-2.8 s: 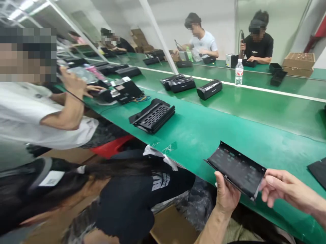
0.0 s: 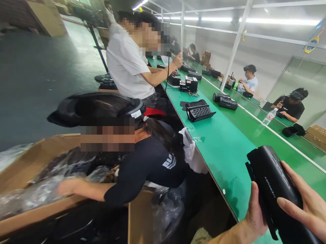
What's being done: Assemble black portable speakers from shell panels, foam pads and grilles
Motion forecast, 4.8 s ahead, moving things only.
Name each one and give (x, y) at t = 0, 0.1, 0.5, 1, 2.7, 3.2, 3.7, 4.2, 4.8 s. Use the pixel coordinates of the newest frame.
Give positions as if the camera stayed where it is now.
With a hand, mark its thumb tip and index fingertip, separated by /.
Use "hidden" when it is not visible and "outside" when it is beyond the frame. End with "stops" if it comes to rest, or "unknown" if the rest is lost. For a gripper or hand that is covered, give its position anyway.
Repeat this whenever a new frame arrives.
black speaker body: (275, 186) (275, 187) (275, 192) (278, 190) hidden hidden (270, 196) (272, 197) (272, 177)
black perforated grille panel: (261, 200) (260, 201) (252, 181) hidden (245, 196) (254, 196) (252, 185) hidden hidden
left hand: (252, 185)/(284, 184) (251, 185)/(283, 184) (254, 182)/(276, 178) (258, 177)/(281, 177) (228, 175)/(256, 179) (246, 180)/(276, 185) (249, 181)/(280, 190) (253, 182)/(277, 191) (257, 171)/(263, 164)

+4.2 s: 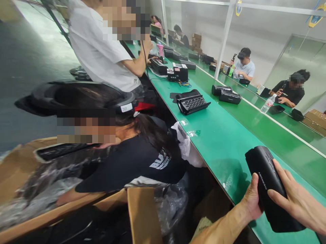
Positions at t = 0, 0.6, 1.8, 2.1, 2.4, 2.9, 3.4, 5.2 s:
black speaker body: (273, 188) (274, 168) (302, 171) (292, 186) (303, 195) (287, 196) (294, 210) (316, 158)
black perforated grille panel: hidden hidden hidden hidden hidden (280, 191) (286, 203) hidden
left hand: (253, 174)/(277, 180) (258, 164)/(263, 155) (271, 166)/(263, 147) (276, 190)/(264, 154) (270, 189)/(262, 156) (272, 167)/(262, 165) (278, 184)/(263, 167) unknown
right hand: (269, 187)/(272, 161) (276, 195)/(309, 175) (295, 193)/(315, 165) (294, 205)/(303, 174) (319, 230)/(319, 189) (303, 196)/(288, 190) (308, 211)/(291, 204) outside

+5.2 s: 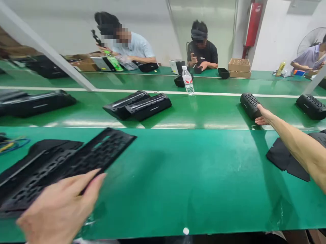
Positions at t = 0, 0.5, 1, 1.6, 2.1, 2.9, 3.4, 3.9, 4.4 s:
black speaker body: (251, 106) (264, 106) stops
black perforated grille panel: hidden (185, 158) (165, 157) (243, 181) (252, 194) (252, 194) (252, 194) (249, 191) (250, 198)
thin black foam sheet: (281, 155) (281, 155) (281, 155) (281, 147) (277, 146) (297, 166) (255, 194) (251, 192) (253, 203)
right hand: (271, 109)/(264, 114) (270, 160)/(271, 159) unknown

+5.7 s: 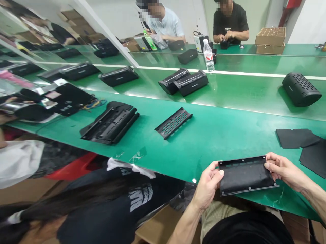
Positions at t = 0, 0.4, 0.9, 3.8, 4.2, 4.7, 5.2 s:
black perforated grille panel: (247, 175) (247, 175) (247, 176) (202, 173) (201, 193) (202, 178) hidden
thin black foam sheet: (247, 177) (247, 177) (247, 179) (212, 166) hidden hidden hidden
black speaker body: hidden hidden hidden (236, 107) (233, 154) (233, 158) (234, 158)
left hand: (226, 170)/(225, 165) (227, 170)/(227, 164) (225, 172)/(226, 162) (187, 162)/(215, 151) (193, 163)/(233, 140) (198, 164)/(238, 135) (204, 153)/(240, 133)
right hand: (263, 161)/(266, 163) (264, 162)/(266, 163) (265, 163)/(266, 163) (242, 107)/(243, 92) (246, 172)/(232, 135) unknown

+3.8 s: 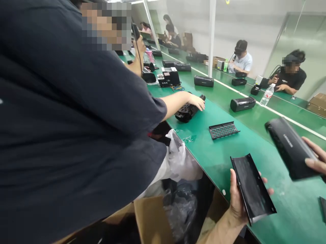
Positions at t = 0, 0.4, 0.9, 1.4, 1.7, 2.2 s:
black perforated grille panel: (252, 188) (266, 200) (263, 188) hidden hidden hidden
black speaker body: (292, 148) (292, 189) (288, 194) (287, 194) (287, 179) (323, 199)
left hand: (230, 169)/(259, 175) (251, 174)/(292, 176) (254, 178)/(293, 175) (256, 171)/(293, 174) (258, 161)/(283, 162) (280, 180)/(275, 141)
right hand: (305, 152)/(302, 139) (303, 216)/(297, 172) unknown

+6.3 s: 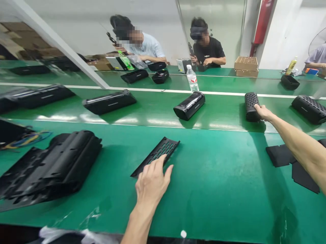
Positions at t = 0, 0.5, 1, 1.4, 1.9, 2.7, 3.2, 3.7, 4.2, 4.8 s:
black perforated grille panel: (157, 156) (235, 180) (246, 200) (240, 190) (240, 189) (246, 208) stops
black speaker body: (269, 143) (277, 114) stops
thin black foam sheet: (279, 155) (288, 150) (265, 185) (242, 191) (242, 194) (253, 221) (254, 220) (253, 219) (252, 219) (251, 217)
left hand: (166, 162)/(166, 155) (229, 199)/(241, 193) (238, 183)/(227, 157) (225, 184)/(226, 183) (218, 181)/(218, 183) (221, 200)/(222, 192) (219, 204)/(220, 192) stops

